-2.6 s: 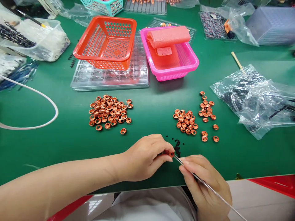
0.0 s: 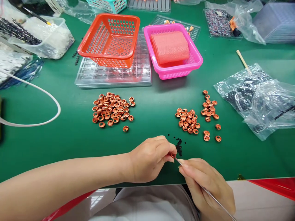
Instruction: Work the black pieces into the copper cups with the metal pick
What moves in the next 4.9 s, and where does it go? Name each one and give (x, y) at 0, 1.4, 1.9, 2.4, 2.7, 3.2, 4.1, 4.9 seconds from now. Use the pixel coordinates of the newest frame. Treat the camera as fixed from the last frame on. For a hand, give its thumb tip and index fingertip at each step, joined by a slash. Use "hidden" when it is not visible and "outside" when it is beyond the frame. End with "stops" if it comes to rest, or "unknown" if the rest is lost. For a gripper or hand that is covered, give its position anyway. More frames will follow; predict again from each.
metal tweezers: (206, 190) (232, 196) (198, 206) (191, 205) (190, 203) (188, 200) (185, 197) (207, 203)
copper cup: (173, 155) (180, 159) (181, 168) (179, 172) (178, 171) (176, 169) (175, 167) (180, 168)
left hand: (139, 154)/(143, 159) (145, 161)/(146, 160) (147, 172)/(148, 171) (144, 175)/(147, 176) (143, 172)/(147, 176) (140, 169)/(145, 175) (141, 167)/(143, 173) (145, 172)/(146, 170)
right hand: (154, 170)/(151, 167) (170, 180)/(167, 172) (155, 178)/(145, 172) (156, 186)/(142, 176) (156, 185)/(140, 175) (155, 185)/(138, 174) (146, 177)/(142, 183) (157, 171)/(152, 172)

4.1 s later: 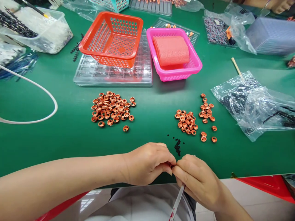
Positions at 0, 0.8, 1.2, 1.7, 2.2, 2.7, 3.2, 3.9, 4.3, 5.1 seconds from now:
metal tweezers: (180, 193) (201, 198) (183, 193) (182, 194) (182, 193) (182, 192) (229, 189) (219, 184) (213, 182) (232, 177)
copper cup: (172, 166) (180, 168) (179, 169) (176, 167) (175, 166) (176, 168) (183, 165) (153, 134) hidden hidden
left hand: (141, 166)/(142, 172) (144, 171)/(145, 168) (144, 171)/(144, 171) (144, 168)/(145, 171) (142, 168)/(143, 173) (140, 166)/(142, 172) (144, 168)/(143, 163) (111, 132)/(114, 134) (110, 121)/(113, 122) (142, 130)/(143, 133)
right hand: (145, 175)/(141, 181) (155, 170)/(151, 170) (148, 176)/(141, 172) (150, 179)/(139, 172) (148, 178)/(139, 178) (144, 176)/(139, 178) (170, 160)/(173, 161) (166, 160)/(168, 160) (163, 159)/(165, 159) (179, 161)/(176, 156)

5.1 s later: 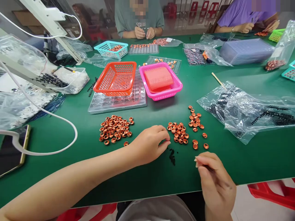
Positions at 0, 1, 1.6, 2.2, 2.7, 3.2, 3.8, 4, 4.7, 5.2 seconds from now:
metal tweezers: (213, 174) (202, 163) (196, 168) (188, 175) (191, 177) (207, 169) (199, 166) (198, 167) stops
left hand: (135, 141)/(135, 143) (129, 160)/(133, 158) (128, 158)/(138, 155) (128, 163)/(135, 161) (130, 161)/(137, 162) (130, 161)/(136, 159) stops
right hand: (169, 166)/(165, 161) (161, 164)/(157, 158) (157, 170)/(156, 165) (146, 174)/(140, 167) (147, 174)/(143, 167) (159, 167)/(161, 162) (155, 166)/(154, 162) (154, 165)/(152, 161) stops

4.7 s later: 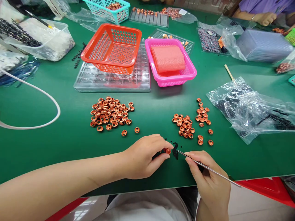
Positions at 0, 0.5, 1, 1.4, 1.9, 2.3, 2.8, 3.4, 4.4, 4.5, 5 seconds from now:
metal tweezers: (208, 168) (208, 169) (208, 170) (208, 171) (207, 171) (207, 171) (206, 172) (207, 172) (205, 181) (204, 182) (202, 183)
right hand: (156, 161)/(156, 158) (156, 161)/(156, 158) (155, 162)/(155, 159) (155, 162)/(154, 159) (155, 163)/(154, 160) (154, 162)/(153, 159) (154, 163)/(154, 160) (154, 163)/(154, 161) (151, 168)/(152, 167) stops

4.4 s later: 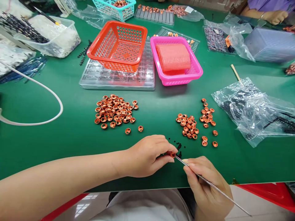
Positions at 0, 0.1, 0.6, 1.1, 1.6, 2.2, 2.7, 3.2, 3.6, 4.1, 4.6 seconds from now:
metal tweezers: (211, 185) (211, 185) (208, 186) (205, 189) (206, 189) (206, 193) (212, 188) (209, 187) (208, 188) (217, 190) (224, 183)
right hand: (155, 168)/(156, 167) (155, 169)/(157, 167) (154, 169)/(155, 168) (153, 171)/(155, 169) (152, 170)/(154, 169) (152, 172)/(151, 171) (155, 170)/(157, 169) (154, 170)/(155, 169) (154, 171)/(153, 169) (160, 171)/(163, 173) (169, 170)/(174, 169)

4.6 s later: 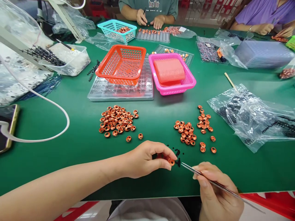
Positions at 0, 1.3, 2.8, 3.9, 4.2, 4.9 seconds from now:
metal tweezers: (220, 187) (225, 192) (217, 172) (211, 174) (210, 175) (210, 178)
copper cup: (171, 161) hidden (132, 139) stops
copper cup: hidden (178, 129) (169, 154) stops
left hand: (139, 167)/(143, 165) (144, 130)/(144, 124) (135, 157)/(138, 157) (136, 156)/(142, 155) stops
right hand: (167, 176)/(171, 174) (165, 178)/(170, 177) (162, 164)/(164, 161) (158, 165)/(158, 163) (157, 166)/(157, 162) (156, 166)/(155, 163)

